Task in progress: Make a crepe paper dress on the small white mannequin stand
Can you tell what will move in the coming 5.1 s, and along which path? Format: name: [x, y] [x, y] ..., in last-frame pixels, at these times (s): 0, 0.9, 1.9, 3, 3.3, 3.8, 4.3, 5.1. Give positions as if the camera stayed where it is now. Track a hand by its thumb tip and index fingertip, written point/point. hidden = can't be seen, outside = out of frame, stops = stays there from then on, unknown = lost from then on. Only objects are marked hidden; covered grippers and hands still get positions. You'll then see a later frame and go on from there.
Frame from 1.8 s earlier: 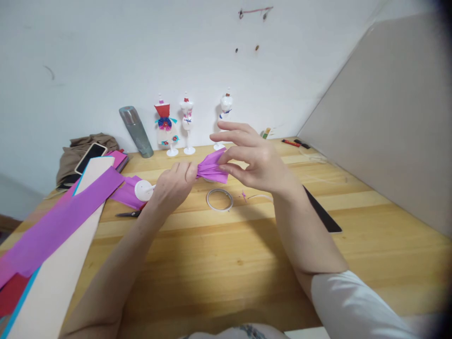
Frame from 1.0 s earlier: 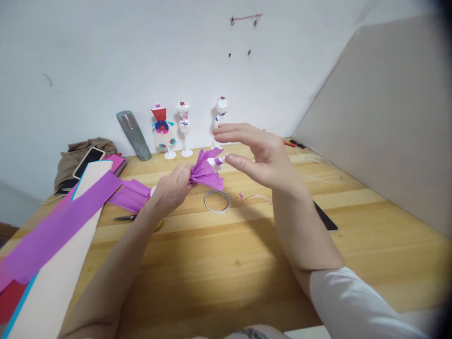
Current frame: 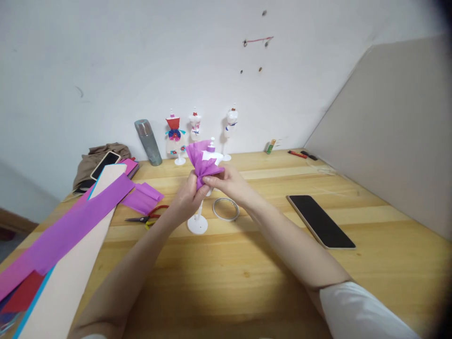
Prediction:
white mannequin stand with pleated purple paper bodice: [203, 176] [205, 177] [207, 182] [202, 182] [202, 183] [201, 184] [203, 183] [201, 186]
left hand: [208, 184]/[205, 182] [201, 178]/[204, 182] [203, 173]/[200, 187] [199, 175]/[201, 183] [199, 177]/[202, 183] [202, 176]/[200, 187] [193, 171]/[195, 175] [198, 176]/[194, 179]
right hand: [200, 179]/[202, 178] [200, 181]/[201, 178] [207, 173]/[200, 174] [200, 175]/[190, 172] [199, 176]/[192, 169] [198, 176]/[200, 177] [203, 171]/[203, 171] [200, 177]/[199, 174]

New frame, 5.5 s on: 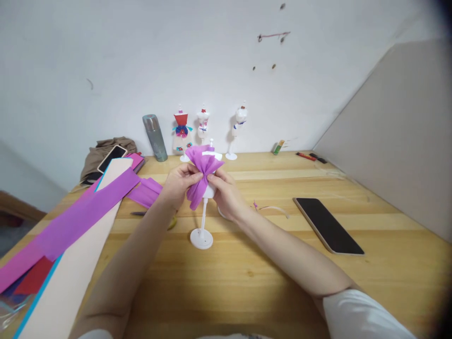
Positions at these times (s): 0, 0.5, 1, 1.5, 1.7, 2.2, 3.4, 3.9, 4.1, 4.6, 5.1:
white mannequin stand with pleated purple paper bodice: [206, 182] [208, 168] [207, 170] [208, 171] [209, 173] [208, 175] [208, 170] [208, 171] [209, 169] [206, 171] [202, 172]
left hand: [205, 176]/[197, 174] [208, 175]/[199, 170] [211, 174]/[200, 171] [209, 173]/[199, 172] [210, 172]/[200, 170] [209, 167]/[206, 172] [210, 171]/[208, 175] [206, 171]/[211, 171] [207, 171]/[211, 169] [205, 173]/[206, 168] [207, 187]/[204, 175]
right hand: [205, 174]/[202, 169] [205, 176]/[203, 167] [207, 175]/[207, 171] [205, 174]/[205, 169] [206, 172]/[205, 165] [207, 172]/[205, 166] [205, 174]/[199, 164] [208, 178]/[200, 166] [207, 185]/[204, 168] [203, 184]/[199, 163] [198, 190]/[195, 180]

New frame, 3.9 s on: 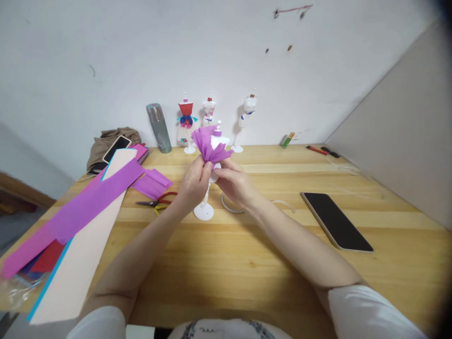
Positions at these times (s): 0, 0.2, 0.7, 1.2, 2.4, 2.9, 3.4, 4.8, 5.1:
white mannequin stand with pleated purple paper bodice: [212, 162] [213, 161] [210, 162] [206, 164] [208, 151] stops
long purple crepe paper strip: [94, 200] [94, 200] [94, 200] [94, 200] [94, 200] [87, 207] hidden [133, 211] [133, 211]
pale peach and turquoise crepe paper strips: [90, 241] [90, 241] [90, 241] [90, 241] [90, 241] [90, 241] hidden [87, 161] [72, 249]
left hand: [210, 162]/[215, 163] [211, 162]/[215, 160] [209, 164]/[210, 159] [211, 178]/[208, 167] [167, 155]/[169, 155] [141, 172]/[135, 170] unknown
right hand: [212, 169]/[204, 157] [211, 176]/[209, 160] [207, 176]/[203, 154] [202, 181]/[199, 171] [205, 167]/[207, 155] [204, 172]/[206, 166] [206, 177]/[206, 171] unknown

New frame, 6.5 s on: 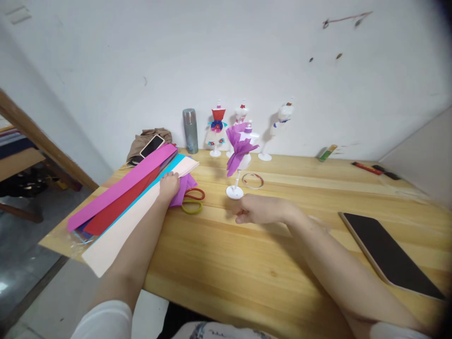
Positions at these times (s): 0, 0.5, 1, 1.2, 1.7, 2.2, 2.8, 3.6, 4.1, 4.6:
pale peach and turquoise crepe paper strips: [136, 213] [136, 213] [158, 197] stops
bright pink crepe paper sheet: [124, 186] [124, 186] [124, 187] [125, 184] [126, 187] [140, 154] [138, 143] [184, 108] [268, 208] [299, 212]
left hand: [178, 178]/[177, 179] [183, 177]/[178, 178] [153, 165]/[152, 168] [144, 159]/[144, 162] [159, 172]/[152, 171] [138, 154]/[137, 161] [131, 138]/[128, 142] [136, 158]/[140, 135] [245, 252]/[258, 258] [291, 197]/[289, 205]
right hand: [239, 221]/[248, 219] [240, 220]/[248, 218] [241, 217]/[251, 215] [241, 216]/[251, 212] [239, 218]/[249, 218] [240, 216]/[250, 213] [240, 215]/[250, 213] [223, 207]/[212, 176] unknown

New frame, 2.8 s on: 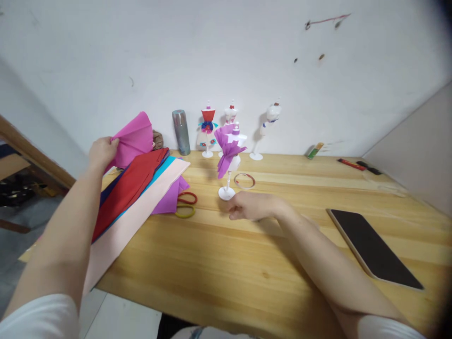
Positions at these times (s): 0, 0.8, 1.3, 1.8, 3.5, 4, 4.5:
bright pink crepe paper sheet: [124, 149] [164, 113] [256, 212] [284, 216] [296, 162] [185, 168] [148, 170]
left hand: [118, 142]/[117, 147] [117, 167]/[123, 141] [234, 259]/[247, 265] [279, 198]/[278, 205] unknown
right hand: [232, 217]/[241, 215] [214, 211]/[202, 180] unknown

